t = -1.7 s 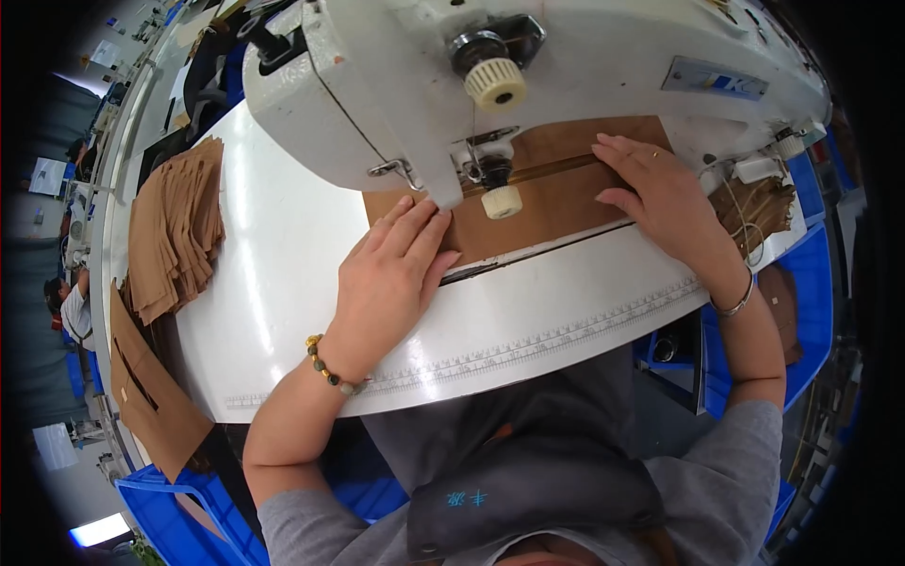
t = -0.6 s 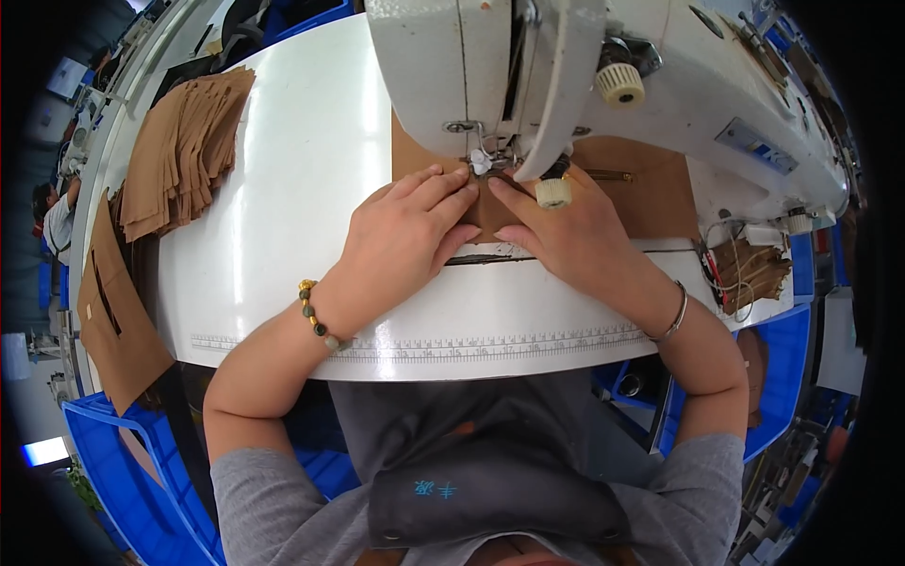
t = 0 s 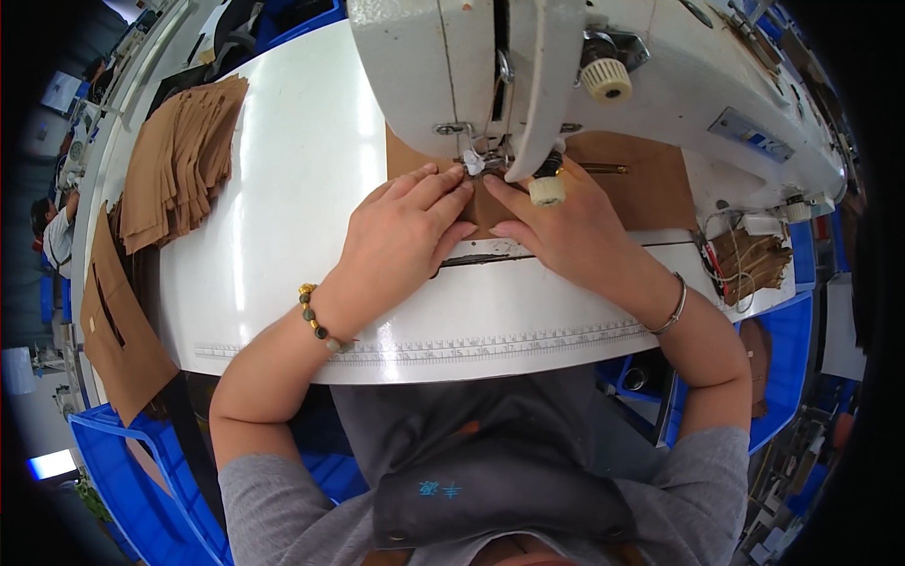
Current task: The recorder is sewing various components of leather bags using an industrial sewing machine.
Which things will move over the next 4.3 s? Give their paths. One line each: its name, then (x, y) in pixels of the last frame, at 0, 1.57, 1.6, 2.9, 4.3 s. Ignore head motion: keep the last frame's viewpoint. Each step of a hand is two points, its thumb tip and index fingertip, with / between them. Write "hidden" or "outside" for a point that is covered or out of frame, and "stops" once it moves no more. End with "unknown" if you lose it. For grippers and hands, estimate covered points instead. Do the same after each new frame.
brown leather panel with gold zipper: (552, 160) (509, 290) (511, 290) (531, 284) (526, 273)
left hand: (465, 228)/(465, 189) (459, 245)/(460, 198) (459, 248)/(460, 200) (471, 285)/(469, 205) (439, 358)/(439, 339)
right hand: (499, 236)/(507, 198) (494, 279)/(498, 223) (491, 276)/(496, 216) (499, 291)/(496, 202) (547, 393)/(509, 350)

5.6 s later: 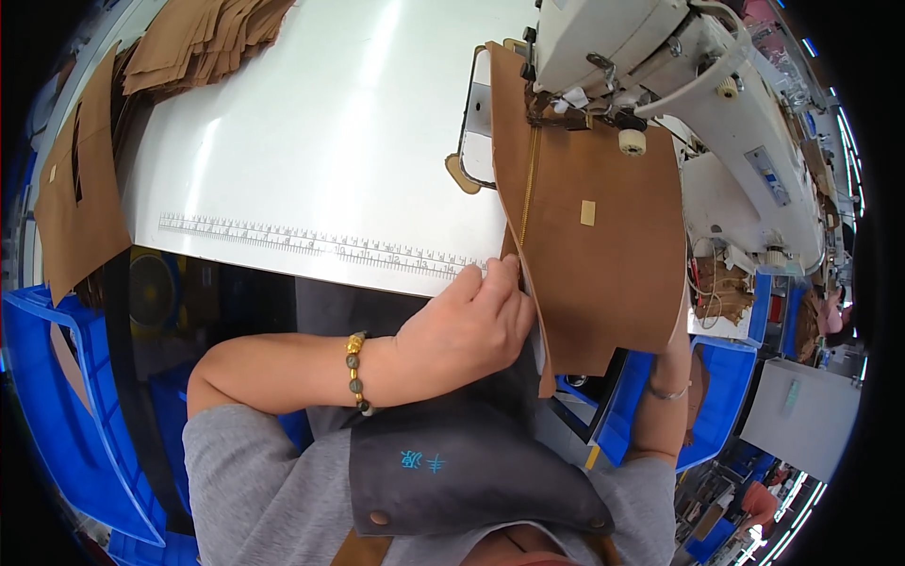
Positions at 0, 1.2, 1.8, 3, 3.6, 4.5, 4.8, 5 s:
brown leather panel with gold zipper: (580, 212) (544, 230) (547, 223) (549, 220) (558, 184) (559, 167) (559, 160) (567, 144)
left hand: (497, 315)/(495, 294) (465, 346)/(500, 316) (423, 245)/(447, 223) (476, 294)/(511, 203) (491, 231)/(520, 145) (487, 243)/(506, 186) (488, 235)/(510, 178) (496, 211)/(512, 155)
right hand: (631, 290)/(624, 257) (600, 266)/(609, 233) (489, 329)/(499, 276) (511, 297)/(532, 211) (510, 231)/(534, 158) (518, 256)/(528, 207) (520, 250)/(528, 198) (522, 225)/(532, 177)

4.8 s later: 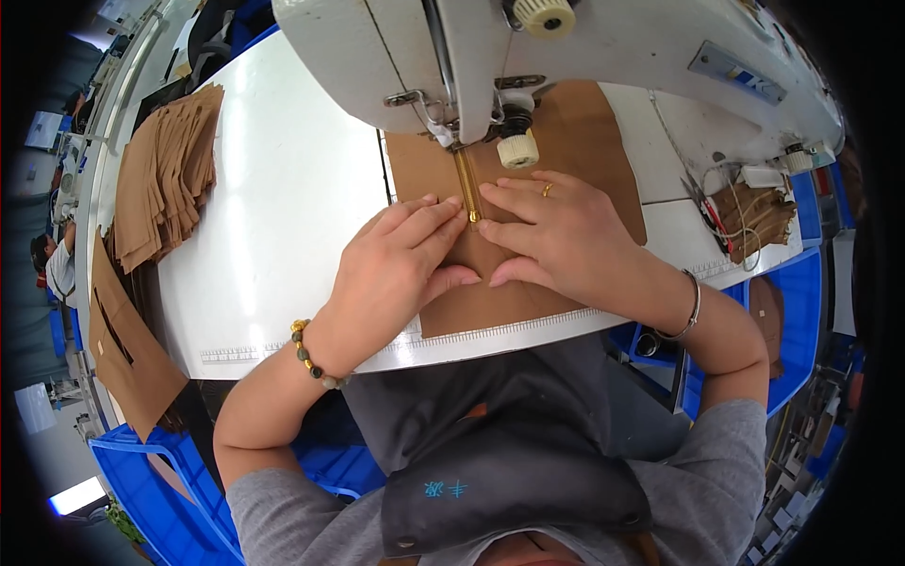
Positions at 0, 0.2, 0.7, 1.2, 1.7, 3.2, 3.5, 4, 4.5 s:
brown leather panel with gold zipper: (503, 170) (504, 148) stops
left hand: (463, 279)/(460, 215) (461, 253)/(453, 190) (461, 227)/(451, 167) (468, 245)/(457, 181) (466, 225)/(454, 163) (476, 218)/(458, 158) stops
right hand: (499, 281)/(488, 225) (494, 255)/(484, 201) (484, 226)/(481, 170) (491, 234)/(482, 181) (488, 223)/(482, 171) unknown

